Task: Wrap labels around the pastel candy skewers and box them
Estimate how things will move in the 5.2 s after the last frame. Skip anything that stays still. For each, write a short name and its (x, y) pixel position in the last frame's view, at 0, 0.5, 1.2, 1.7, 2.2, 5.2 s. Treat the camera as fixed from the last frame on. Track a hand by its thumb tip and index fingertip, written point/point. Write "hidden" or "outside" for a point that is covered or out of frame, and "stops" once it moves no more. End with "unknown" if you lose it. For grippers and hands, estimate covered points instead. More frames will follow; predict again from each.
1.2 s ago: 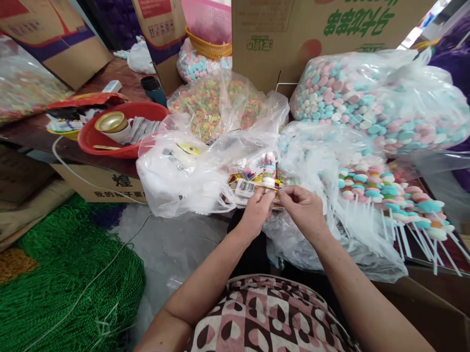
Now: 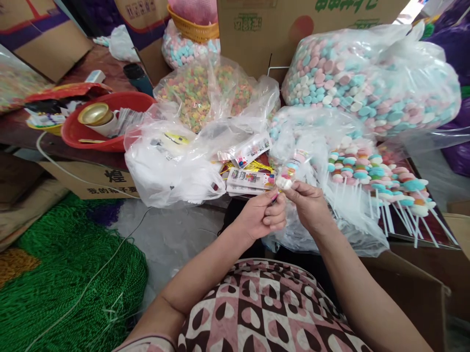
wrapped candy skewer with white end: (289, 173) (272, 159) (292, 172) (302, 185) (295, 169) hidden
gold twist tie: (282, 191) (285, 182) (284, 190) (290, 200) (283, 187) hidden
left hand: (278, 182)/(278, 199) (275, 176)/(277, 188) (281, 183)/(281, 200) (289, 194)/(287, 211) (282, 176)/(281, 197) (262, 174)/(257, 174)
right hand: (284, 188)/(282, 189) (292, 186)/(288, 188) (286, 191)/(286, 197) (292, 198)/(291, 197) (287, 188)/(286, 191) unknown

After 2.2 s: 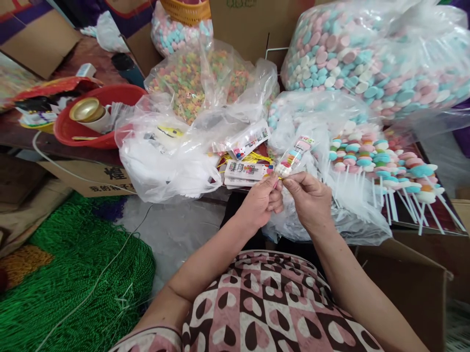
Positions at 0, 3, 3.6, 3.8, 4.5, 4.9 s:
clear printed candy wrapper: hidden (254, 170) (253, 170) (253, 171) (298, 187) (316, 195)
left hand: (279, 166)/(279, 188) (260, 165)/(255, 165) (260, 164)/(254, 163) (256, 165)/(253, 168) (309, 191)/(305, 176) (308, 194)/(300, 199)

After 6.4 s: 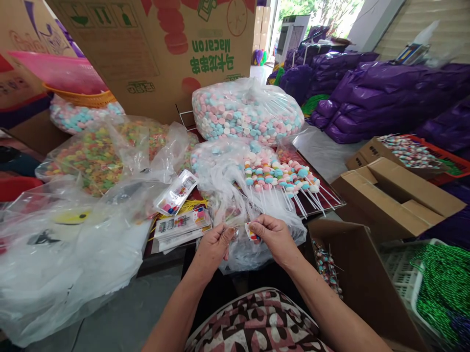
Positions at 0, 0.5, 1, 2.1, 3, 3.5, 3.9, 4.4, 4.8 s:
clear printed candy wrapper: (241, 230) (236, 226) (229, 221) (218, 225) (228, 237) (224, 240) (219, 211) (225, 214) (228, 220)
pastel candy skewer with blue end: hidden (299, 171) (299, 172) (261, 222) (261, 233) (247, 240) (237, 226) (233, 226) (235, 230)
left hand: (234, 227)/(233, 237) (223, 217)/(225, 231) (214, 216)/(215, 231) (202, 220)/(207, 238) (215, 231)/(212, 247) (199, 227)/(219, 220) (155, 235)/(214, 201) (229, 215)/(235, 215) (231, 223)/(239, 209)
right hand: (249, 222)/(251, 228) (305, 176)/(300, 180) (313, 180)/(311, 182) (292, 237)/(287, 232) (294, 243)/(292, 237) (282, 246)/(281, 250) (266, 242)/(264, 251) (252, 250)/(249, 258) (253, 251)/(249, 256)

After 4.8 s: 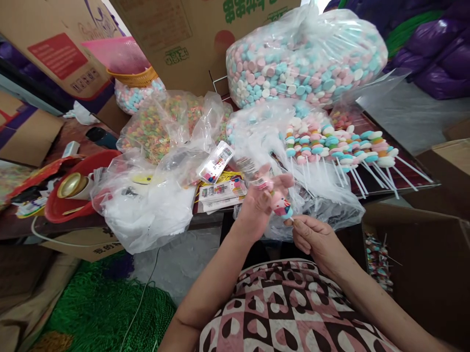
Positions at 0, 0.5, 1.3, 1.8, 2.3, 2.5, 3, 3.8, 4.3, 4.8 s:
clear printed candy wrapper: (266, 187) (257, 189) (265, 181) (263, 183) (261, 182) (260, 182) (290, 196) (215, 178) (195, 181) (196, 181)
pastel candy skewer with blue end: (274, 198) (264, 198) (265, 181) (263, 183) (262, 182) (260, 184) (289, 200) (215, 178) (195, 182) (196, 181)
gold twist tie: hidden hidden hidden hidden hidden hidden hidden hidden (231, 176) (235, 166)
left hand: (273, 187)/(280, 176) (278, 186)/(275, 195) (285, 202)/(278, 215) (287, 207)/(284, 215) (282, 192)/(281, 215) (279, 196)/(286, 209) (299, 231)/(299, 244) (218, 192)/(222, 202) (199, 192)/(211, 200) (201, 190)/(212, 198)
right hand: (293, 220)/(286, 225) (284, 220)/(279, 220) (291, 217)/(285, 207) (288, 217)/(281, 217) (280, 221)/(274, 216) (278, 224)/(275, 223) (283, 207)/(275, 193) (229, 177)/(226, 178) (232, 171)/(236, 174) (238, 166)/(242, 169)

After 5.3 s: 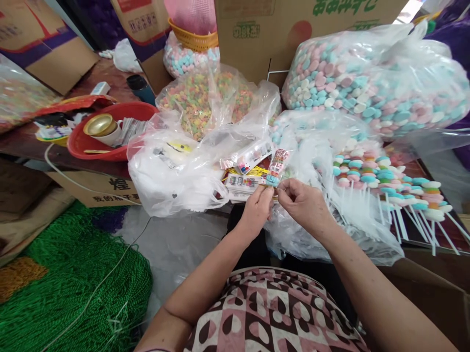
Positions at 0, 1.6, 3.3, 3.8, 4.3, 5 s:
clear printed candy wrapper: (276, 167) (297, 176) (367, 274) hidden hidden hidden
pastel candy skewer with blue end: (275, 169) (296, 178) (367, 274) hidden hidden hidden
gold twist tie: (276, 190) (291, 196) hidden hidden hidden hidden
clear printed candy wrapper: hidden hidden hidden (260, 185) (264, 183) (305, 205)
right hand: (279, 189)/(279, 193) (298, 200)/(291, 205) (345, 224)/(339, 230) unknown

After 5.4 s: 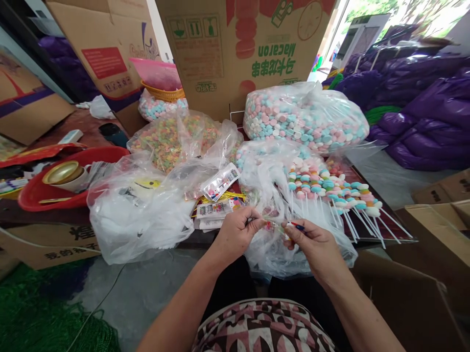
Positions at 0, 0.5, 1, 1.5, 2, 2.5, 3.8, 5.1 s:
clear printed candy wrapper: (275, 224) (280, 226) (284, 233) (281, 228) (261, 208) (251, 205) (257, 208) (258, 218)
pastel candy skewer with green band: hidden hidden hidden hidden hidden (305, 181) (301, 173) (299, 234)
left hand: (266, 219)/(259, 227) (269, 220)/(264, 229) (274, 223)/(269, 233) (270, 217)/(266, 230) (240, 201)/(242, 215) (234, 200)/(237, 217) (236, 201)/(238, 220) (239, 207)/(236, 221)
right hand: (284, 225)/(283, 228) (291, 224)/(295, 241) (295, 224)/(301, 244) (295, 217)/(304, 242) (289, 201)/(290, 204) (299, 198)/(297, 203) (298, 184)/(298, 187) (335, 261)/(320, 259)

